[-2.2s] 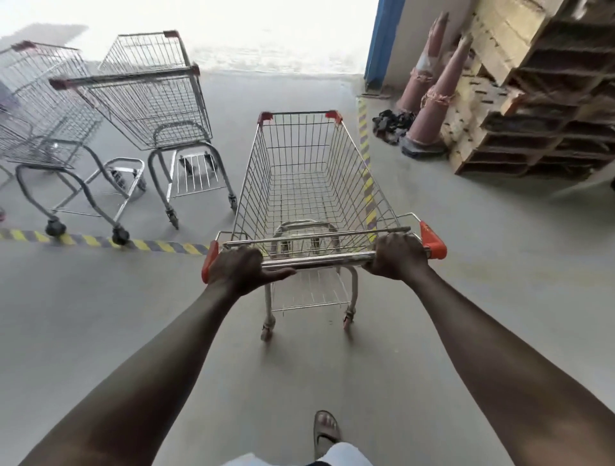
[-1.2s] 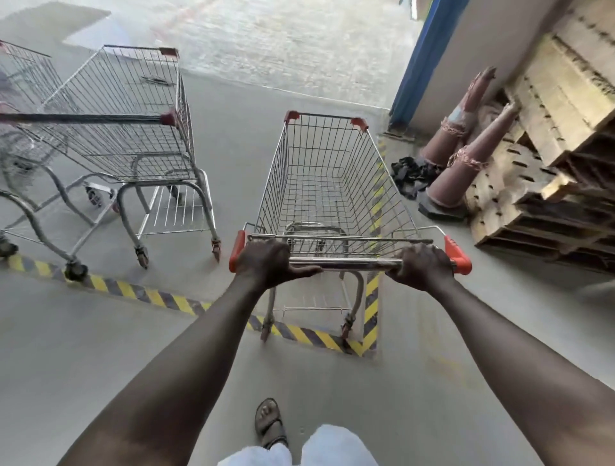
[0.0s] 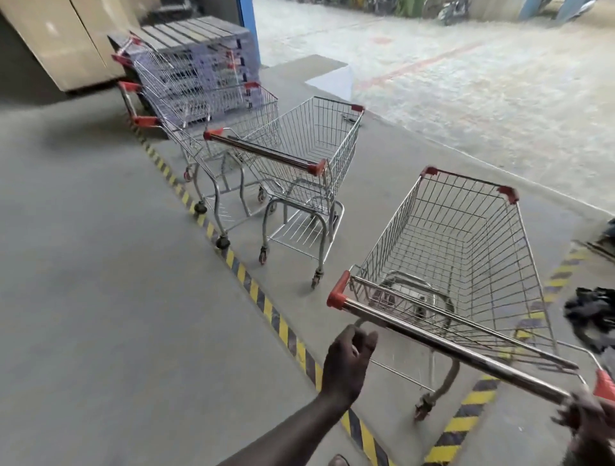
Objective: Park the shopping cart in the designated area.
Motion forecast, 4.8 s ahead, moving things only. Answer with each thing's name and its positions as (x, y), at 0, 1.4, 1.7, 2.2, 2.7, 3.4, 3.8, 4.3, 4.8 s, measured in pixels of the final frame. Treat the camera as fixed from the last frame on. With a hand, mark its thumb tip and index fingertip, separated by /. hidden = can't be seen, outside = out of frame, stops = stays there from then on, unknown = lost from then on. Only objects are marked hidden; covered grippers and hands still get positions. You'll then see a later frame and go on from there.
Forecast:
wire shopping cart with two red front corners: (447, 279) (446, 284) (448, 287) (451, 296) (450, 293) (449, 292) (452, 294) (464, 304) (464, 304)
left hand: (378, 330)/(368, 343) (354, 293)/(360, 298) (350, 285)/(352, 287) (346, 280)/(342, 281) (346, 282)/(346, 285) (349, 289)/(345, 285) (323, 285)/(326, 299) (226, 297)/(238, 302) (155, 250)/(158, 252)
right hand: (531, 380)/(523, 396) (572, 419)/(568, 416) (543, 433)/(553, 422) (523, 444)/(535, 444) (529, 447)/(531, 439) (551, 441)/(546, 435) (525, 432)/(509, 432) (335, 356)/(323, 351) (256, 260)/(253, 261)

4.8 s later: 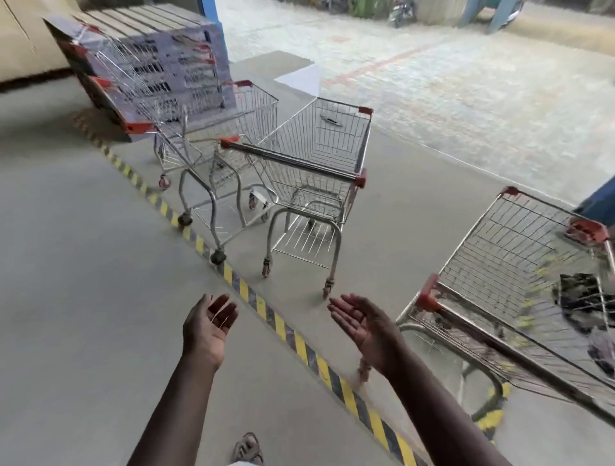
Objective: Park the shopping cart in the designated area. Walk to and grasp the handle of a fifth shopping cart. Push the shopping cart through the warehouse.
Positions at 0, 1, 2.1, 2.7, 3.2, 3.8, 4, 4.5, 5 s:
wire shopping cart with red front-right corner: (315, 173) (310, 158) (340, 174) (356, 192) (352, 194) (352, 195) (352, 199) (355, 204) (384, 256)
left hand: (209, 295)/(215, 298) (230, 142)/(236, 158) (265, 153)/(269, 155) (277, 175)/(283, 179) (273, 180)/(281, 185) (270, 180)/(277, 186) (266, 184)/(275, 195) (266, 195)/(278, 207) (248, 177)/(261, 207)
right hand: (350, 299)/(340, 299) (333, 165)/(329, 167) (344, 199)/(348, 191) (369, 234)/(367, 228) (373, 239)/(374, 236) (371, 234)/(368, 237) (371, 243)/(367, 243) (376, 255)/(372, 254) (329, 233)/(329, 251)

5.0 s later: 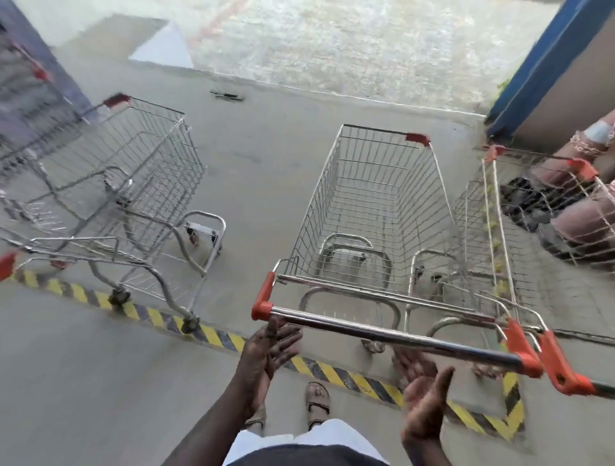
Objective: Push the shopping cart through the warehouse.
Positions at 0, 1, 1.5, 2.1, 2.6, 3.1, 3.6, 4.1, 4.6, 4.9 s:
wire shopping cart with red front-left corner: (106, 197) (106, 197) (106, 197) (90, 202) (127, 185) (165, 184) (198, 196) (209, 205) stops
left hand: (277, 322)/(287, 322) outside outside outside outside outside (17, 217)/(32, 218) (38, 239)/(46, 244) stops
right hand: (443, 360)/(406, 342) outside outside outside (2, 234)/outside (54, 231)/(47, 228) (103, 255)/(104, 253) (153, 269)/(149, 267) (145, 274)/(138, 269) (152, 269)/(148, 267)

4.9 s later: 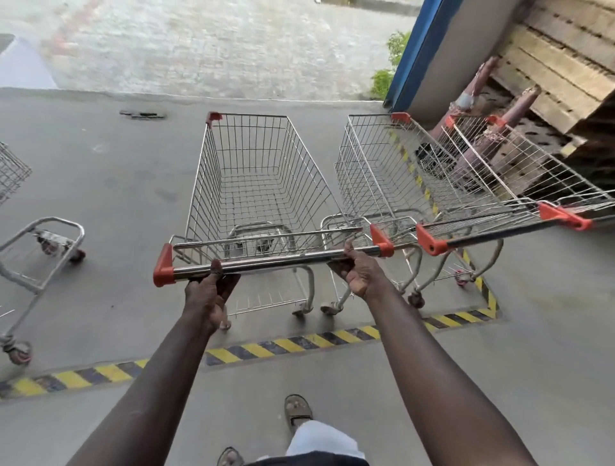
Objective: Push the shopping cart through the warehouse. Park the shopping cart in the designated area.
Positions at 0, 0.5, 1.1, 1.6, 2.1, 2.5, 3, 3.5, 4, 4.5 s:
wire shopping cart with red front-left corner: (261, 207) (267, 214) (271, 216) (274, 212) stops
left hand: (219, 259)/(221, 263) (242, 270)/(247, 273) (238, 270)/(244, 273) (241, 264)/(241, 265) (249, 271)/(251, 275) (186, 315)/(194, 319) outside outside outside outside
right hand: (340, 247)/(341, 245) (362, 251)/(359, 253) (360, 252)/(356, 254) (360, 250)/(359, 253) (368, 248)/(361, 250) (268, 308)/(264, 320) (29, 370)/(46, 359) outside outside outside

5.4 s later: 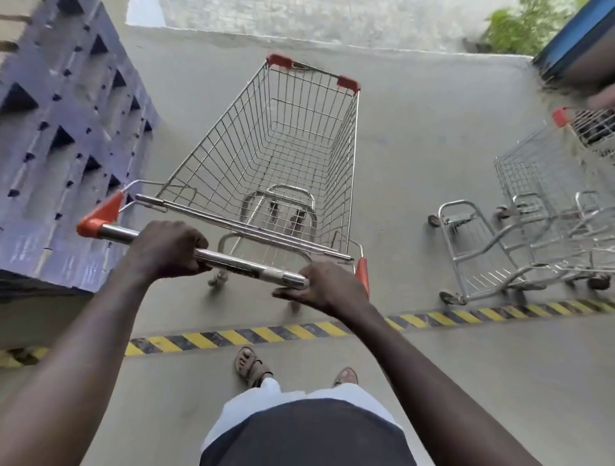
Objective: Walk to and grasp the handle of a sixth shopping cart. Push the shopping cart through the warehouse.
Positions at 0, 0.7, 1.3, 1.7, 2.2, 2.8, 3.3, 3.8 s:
wire shopping cart with sticker on handle: (279, 183) (349, 201) (411, 199) (421, 186) (429, 184) (449, 198) (476, 214) (468, 216)
left hand: (208, 266)/(184, 260) (347, 294)/(334, 290) (482, 308)/(462, 302) (560, 294)/(514, 294) (579, 268)/(529, 267) outside/(565, 288) outside outside/(608, 330)
right hand: (274, 293)/(305, 290) (432, 310)/(445, 314) (561, 313)/(561, 311) (586, 281)/(584, 279) (601, 251)/(603, 255) outside outside outside

